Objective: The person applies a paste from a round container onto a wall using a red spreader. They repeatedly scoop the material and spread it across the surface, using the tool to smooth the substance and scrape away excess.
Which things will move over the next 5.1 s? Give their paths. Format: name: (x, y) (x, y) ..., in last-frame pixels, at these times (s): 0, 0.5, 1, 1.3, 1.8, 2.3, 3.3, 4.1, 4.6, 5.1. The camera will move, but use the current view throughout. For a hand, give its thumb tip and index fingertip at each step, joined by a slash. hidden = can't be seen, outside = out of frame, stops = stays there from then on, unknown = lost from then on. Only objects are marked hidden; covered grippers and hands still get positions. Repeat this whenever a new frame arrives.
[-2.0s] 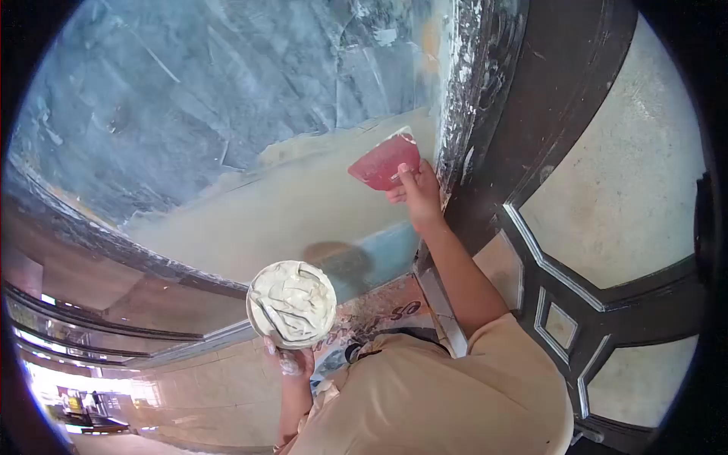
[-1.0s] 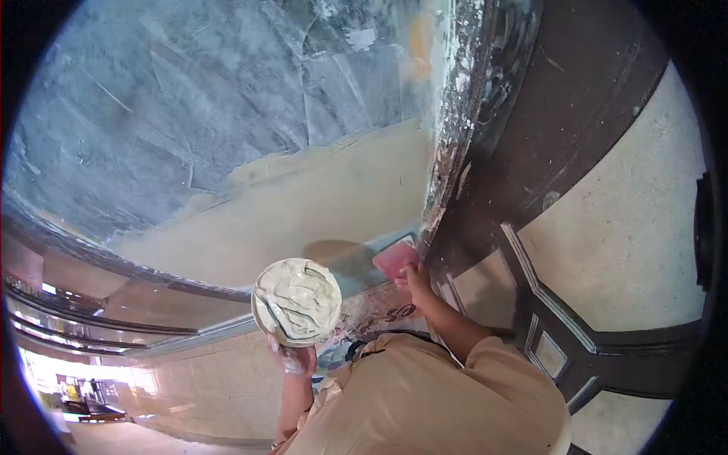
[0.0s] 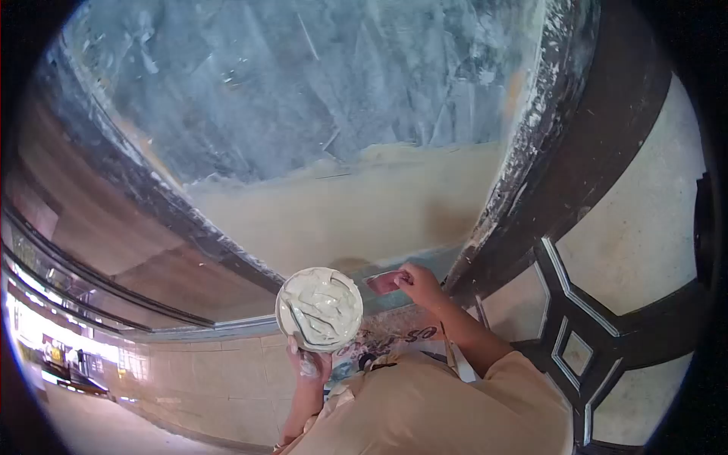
round container of cream paste: (318, 309) (268, 331) (257, 330) (258, 330) (256, 330) (252, 333) (263, 323) (292, 313) (303, 307) (331, 302)
red spreader: (386, 282) (294, 259) (309, 277) (243, 196) (180, 190) (171, 159) (414, 202) (327, 222) (446, 229) (447, 247)
left hand: (285, 339)/(301, 313) (241, 359)/(255, 335) (232, 355)/(250, 333) (234, 355)/(251, 335) (231, 352)/(246, 336) (241, 358)/(251, 339) (234, 343)/(253, 326) (259, 333)/(279, 311) (271, 330)/(288, 308) (296, 324)/(313, 299)
right hand: (399, 278)/(400, 272) (303, 263)/(304, 262) (314, 281)/(311, 277) (258, 209)/(265, 198) (182, 184)/(187, 172) (174, 155)/(173, 133) (435, 212)/(439, 207) (345, 223)/(353, 216) (457, 236)/(464, 231) (456, 244)/(457, 244)

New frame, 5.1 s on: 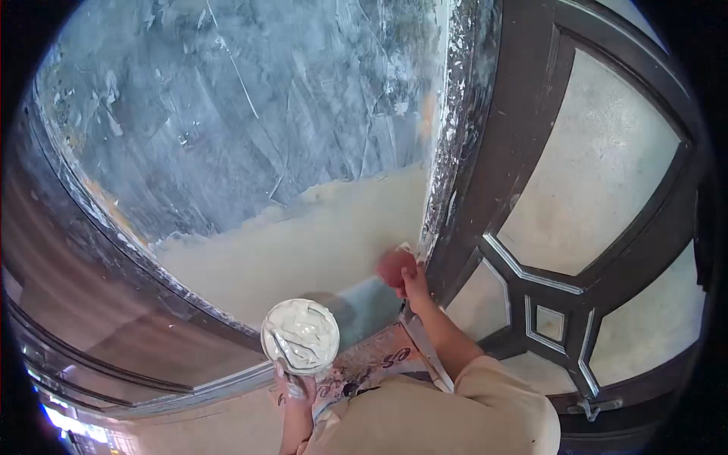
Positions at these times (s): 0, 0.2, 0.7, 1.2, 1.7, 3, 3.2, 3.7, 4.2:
round container of cream paste: (300, 337) (307, 330) (321, 321) (335, 316) hidden (343, 310) (335, 310) (280, 316) (262, 318)
red spreader: (396, 266) (391, 230) (395, 280) (401, 263) (401, 243) (397, 285) (395, 267) (332, 278) (294, 294)
left hand: (274, 363)/(283, 338) (278, 355)/(290, 332) (293, 347)/(300, 321) (307, 339)/(318, 319) unknown
right hand: (403, 261)/(405, 261) (399, 229)/(403, 227) (402, 274)/(404, 272) (406, 261)/(409, 260) (406, 240)/(405, 241) (405, 284)/(406, 271) (408, 264)/(404, 259) (363, 278)/(349, 270) (326, 315)/(300, 305)

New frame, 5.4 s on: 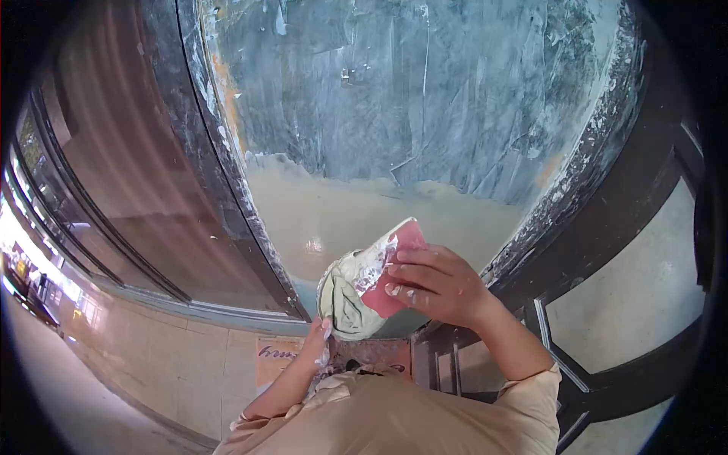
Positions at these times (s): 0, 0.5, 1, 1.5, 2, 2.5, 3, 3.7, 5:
round container of cream paste: (347, 297) (355, 299) (319, 293) (286, 288) (271, 292) (267, 292) (264, 291) (260, 289) (254, 293)
red spreader: (389, 270) (406, 261) (371, 254) (339, 252) (329, 164) (336, 133) (302, 155) (270, 109) (293, 263)
left hand: (327, 316)/(332, 299) (317, 322)/(328, 304) (281, 315)/(300, 296) (250, 305)/(272, 286) (233, 306)/(258, 290) unknown
right hand: (407, 291)/(399, 286) (416, 259)/(408, 237) (390, 252)/(387, 238) (357, 252)/(356, 236) (339, 169)/(351, 155) (341, 137)/(356, 125) (312, 153)/(330, 137) (271, 117)/(282, 103) (300, 261)/(303, 255)

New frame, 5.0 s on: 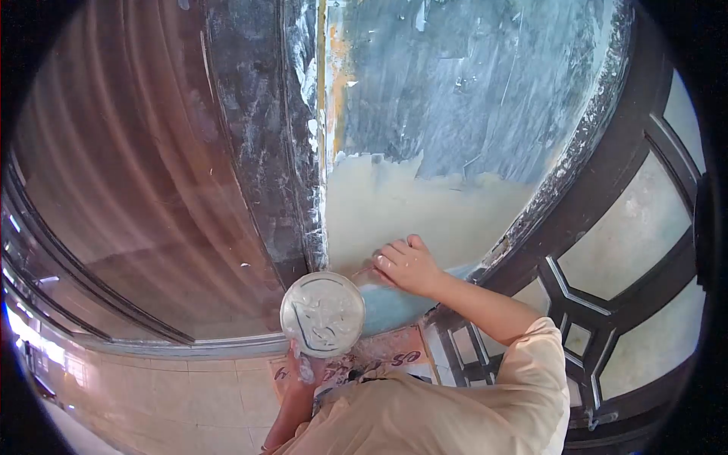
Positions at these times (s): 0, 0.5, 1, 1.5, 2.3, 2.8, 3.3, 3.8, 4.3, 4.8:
round container of cream paste: (322, 315) (330, 313) (327, 317) (317, 317) (294, 327) (303, 327) (327, 323) (357, 317) (370, 319) (379, 317)
red spreader: (371, 271) (401, 232) (490, 150) (389, 216) (384, 211) (413, 216) (426, 246) (452, 281) (385, 221) (511, 232)
left hand: (290, 340)/(303, 318) (295, 336)/(310, 314) (294, 342)/(309, 320) (299, 337)/(301, 319) (270, 355)/(278, 332) (275, 349)/(286, 330) (295, 344)/(307, 325) (331, 340)/(339, 319) (346, 342)/(349, 325) (363, 345)/(356, 326)
right hand: (378, 267)/(381, 260) (414, 235)/(419, 226) (489, 164)/(500, 159) (407, 218)/(409, 211) (407, 218)/(406, 211) (435, 224)/(434, 219) (433, 248)/(432, 244) (465, 278)/(468, 272) (410, 224)/(413, 220) (524, 237)/(523, 236)

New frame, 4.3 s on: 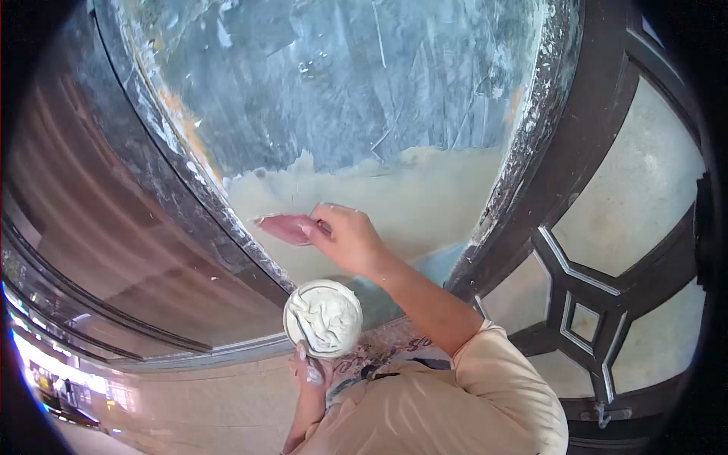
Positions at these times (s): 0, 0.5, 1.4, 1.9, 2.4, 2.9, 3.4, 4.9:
round container of cream paste: (323, 318) (331, 316) (407, 262) (391, 266) (367, 275) (332, 291) (325, 296) (282, 313)
red spreader: (289, 229) (479, 207) (473, 251) (463, 227) (423, 233) (374, 244) (377, 252) (327, 216)
left hand: (295, 342)/(306, 324) (309, 345)/(311, 325) (381, 284)/(390, 262) (380, 297)/(373, 280) (367, 312)/(356, 293) (328, 325)/(318, 312) (311, 330)/(305, 311) (264, 341)/(270, 316)
right hand: (315, 226)/(323, 221) (496, 211)/(495, 210) (483, 230)/(475, 229) (487, 221)/(481, 221) (450, 249)/(439, 236) (402, 268)/(385, 255) (398, 257)/(394, 247) (336, 210)/(350, 190)

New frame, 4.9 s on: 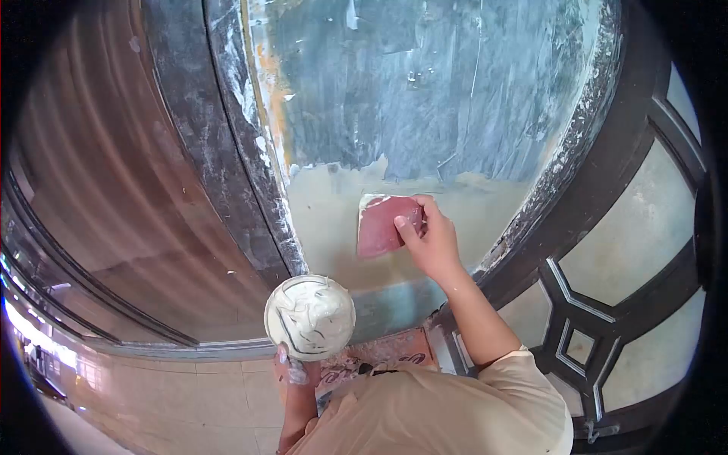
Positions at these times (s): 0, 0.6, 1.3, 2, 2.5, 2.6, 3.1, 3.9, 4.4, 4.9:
round container of cream paste: (309, 317) (314, 317) (316, 327) (313, 331) (314, 331) (319, 327) (352, 319) (385, 320) (418, 313) (403, 318)
red spreader: (387, 224) (411, 209) (316, 211) (314, 217) (457, 271) (447, 277) (416, 298) (469, 297) (485, 283) (490, 272)
left hand: (289, 345)/(293, 319) (276, 336)/(293, 316) (277, 345)/(296, 326) (277, 353)/(293, 330) (277, 351)/(298, 329) (281, 344)/(301, 323) (314, 337)/(327, 317) (363, 353)/(358, 326) (418, 349)/(404, 328) (398, 359)/(385, 343)
right hand: (400, 219)/(411, 202) (428, 208)/(441, 195) (343, 209)/(362, 193) (340, 220)/(350, 197) (471, 270)/(473, 267) (459, 273)/(462, 266) (417, 291)/(417, 264) (478, 290)/(477, 270) (499, 289)/(496, 279) (499, 295)/(494, 287)

